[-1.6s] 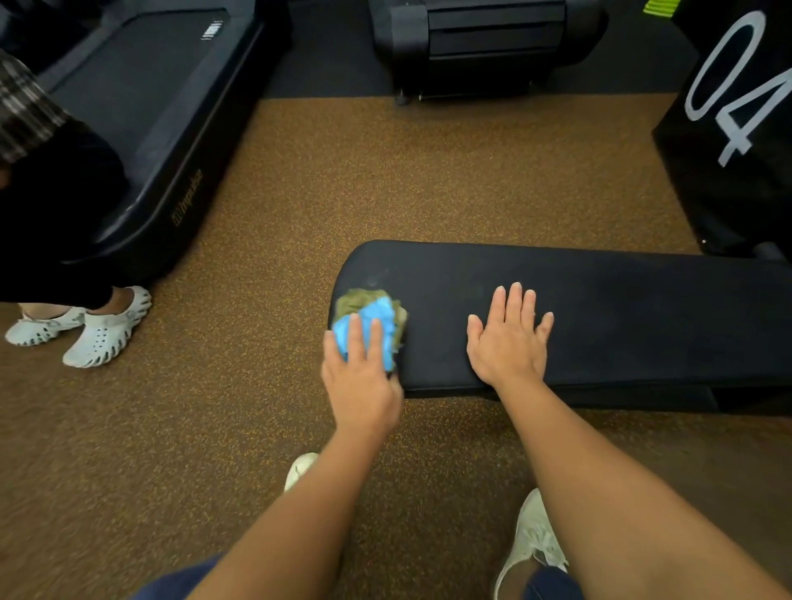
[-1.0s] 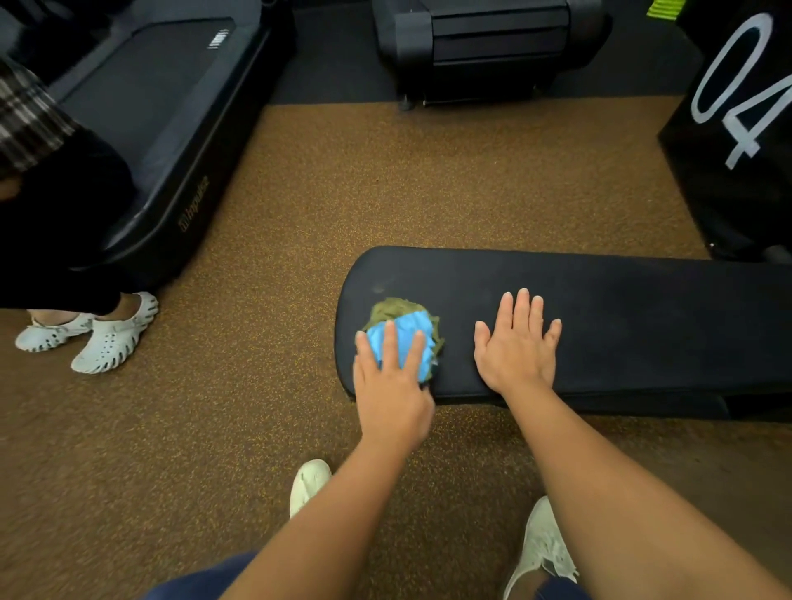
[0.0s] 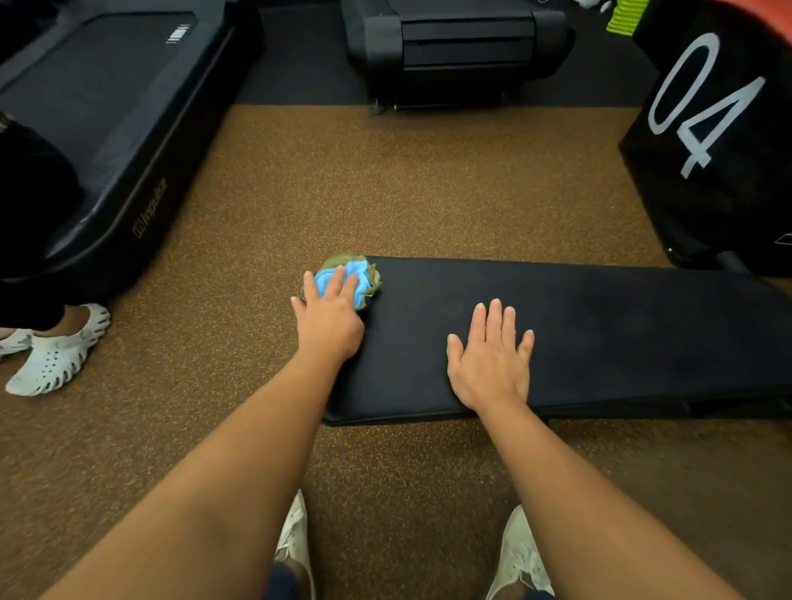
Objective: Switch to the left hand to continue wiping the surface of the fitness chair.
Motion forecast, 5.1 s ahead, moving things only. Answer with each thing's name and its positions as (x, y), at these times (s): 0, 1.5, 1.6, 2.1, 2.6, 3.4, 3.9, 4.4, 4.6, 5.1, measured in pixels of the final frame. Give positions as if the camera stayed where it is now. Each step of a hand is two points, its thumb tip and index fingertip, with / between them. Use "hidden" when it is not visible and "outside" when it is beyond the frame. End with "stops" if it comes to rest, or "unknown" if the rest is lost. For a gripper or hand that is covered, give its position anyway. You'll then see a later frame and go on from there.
blue and olive green rag: (344, 283) (387, 288) (341, 272) (345, 280) (392, 289) (370, 280) (351, 270) (368, 283) (356, 284) (356, 287)
left hand: (348, 313)/(348, 271) (372, 319)/(381, 274) (343, 306)/(340, 261) (346, 314)/(340, 266) (388, 320)/(393, 276) (405, 301)/(408, 274) (374, 289)/(375, 266) (374, 301)/(364, 272) (382, 310)/(375, 279) (377, 311)/(364, 274)

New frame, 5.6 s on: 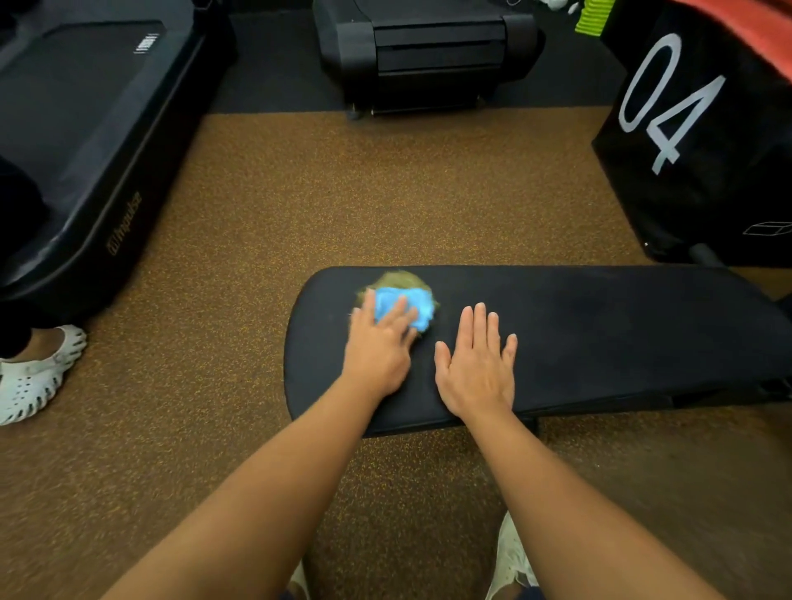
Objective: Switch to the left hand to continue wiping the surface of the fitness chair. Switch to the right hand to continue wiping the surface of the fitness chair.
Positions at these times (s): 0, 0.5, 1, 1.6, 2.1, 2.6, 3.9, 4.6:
blue and olive green rag: (398, 304) (388, 334) (316, 316) (322, 279) (301, 362) (352, 417) (446, 399) (469, 340)
left hand: (409, 324)/(412, 302) (393, 373)/(390, 357) (348, 332)/(334, 303) (332, 282)/(317, 261) (328, 375)/(306, 350) (381, 464)/(394, 414) (462, 430)/(446, 336) (444, 454)/(410, 358)
right hand: (442, 342)/(473, 306) (442, 343)/(468, 309) (442, 342)/(468, 309) (441, 342)/(469, 308) (442, 343)/(468, 310) (441, 344)/(467, 311) (452, 359)/(453, 324) (458, 346)/(452, 325)

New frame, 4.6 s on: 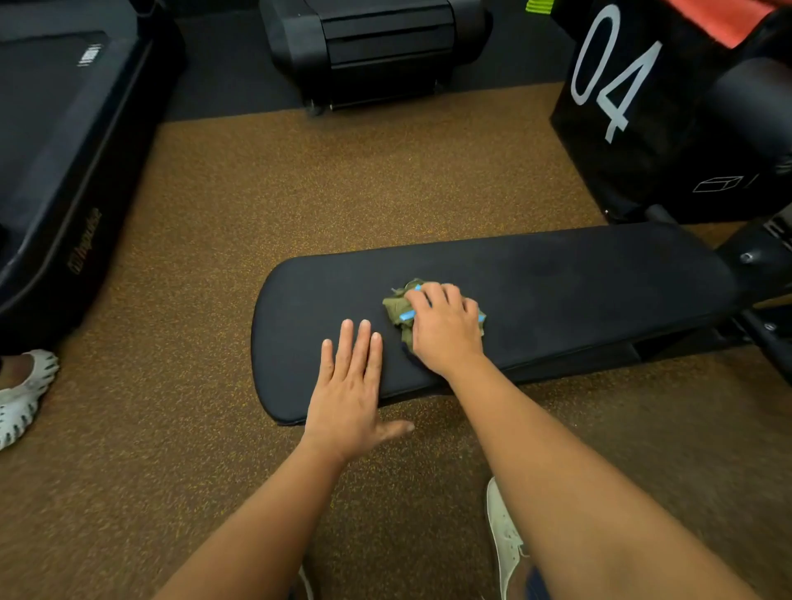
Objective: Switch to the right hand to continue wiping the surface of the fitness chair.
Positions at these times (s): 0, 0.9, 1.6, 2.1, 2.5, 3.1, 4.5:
blue and olive green rag: (429, 313) (500, 316) (435, 320) (414, 309) (439, 297) (428, 284) (478, 316)
left hand: (413, 422)/(372, 335) (405, 398)/(379, 342) (400, 403)/(376, 347) (399, 402)/(378, 344) (399, 405)/(377, 344) (401, 401)/(377, 344) (406, 396)/(377, 342)
right hand: (419, 320)/(412, 301) (485, 330)/(501, 320) (418, 335)/(425, 322) (385, 325)/(385, 313) (416, 303)/(425, 298) (418, 298)/(423, 301) (463, 325)/(478, 328)

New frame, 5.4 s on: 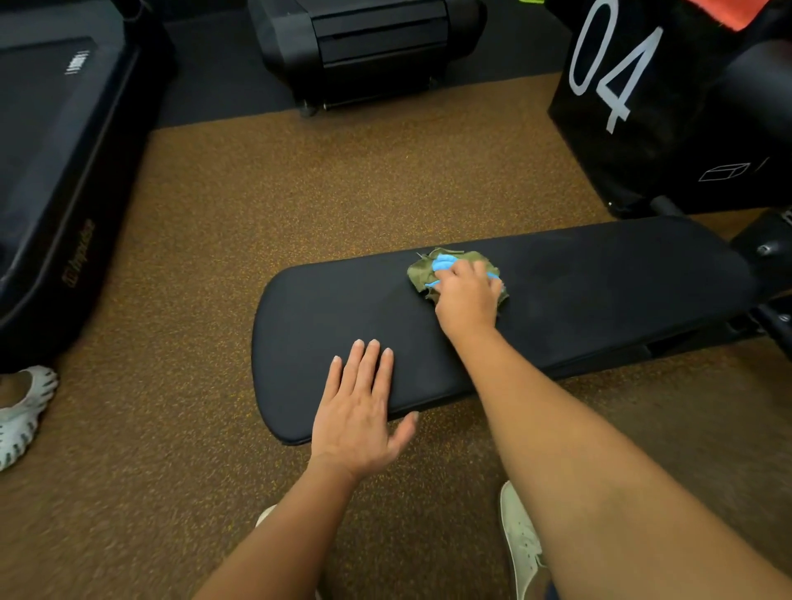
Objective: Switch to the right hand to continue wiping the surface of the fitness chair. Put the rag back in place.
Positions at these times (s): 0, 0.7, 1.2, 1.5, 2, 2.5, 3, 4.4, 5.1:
blue and olive green rag: (455, 275) (435, 338) (454, 351) (489, 337) (493, 335) (437, 358) (458, 362) (328, 391) (481, 248)
left hand: (415, 410)/(383, 354) (414, 411)/(381, 357) (412, 400)/(384, 355) (412, 399)/(384, 353) (412, 399)/(384, 353) (398, 396)/(380, 357) (400, 402)/(383, 357) (320, 402)/(327, 345) (467, 235)/(472, 215)
right hand: (444, 283)/(444, 276) (419, 355)/(427, 353) (446, 367)/(458, 367) (475, 350)/(489, 352) (481, 351)/(492, 348) (432, 373)/(440, 366) (451, 386)/(457, 374) (317, 383)/(332, 376) (493, 199)/(496, 234)

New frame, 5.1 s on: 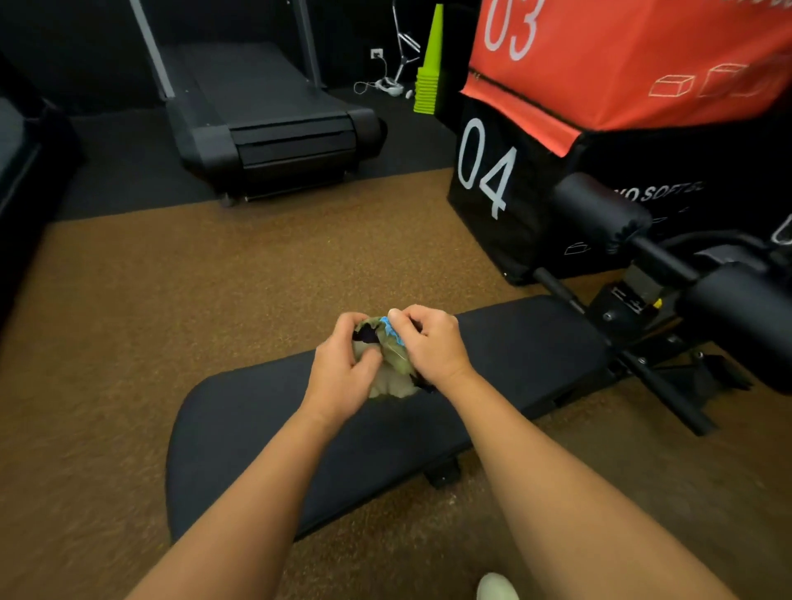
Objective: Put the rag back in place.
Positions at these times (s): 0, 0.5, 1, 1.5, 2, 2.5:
blue and olive green rag: (386, 354) (487, 289) (635, 212) outside outside outside
left hand: (373, 345)/(375, 328) (475, 266)/(489, 258) (616, 175)/(637, 166) (789, 247)/(779, 204) (764, 272)/(765, 263) (776, 281)/(761, 271)
right hand: (391, 313)/(398, 340) (491, 253)/(477, 267) (666, 205)/(668, 196) outside outside outside

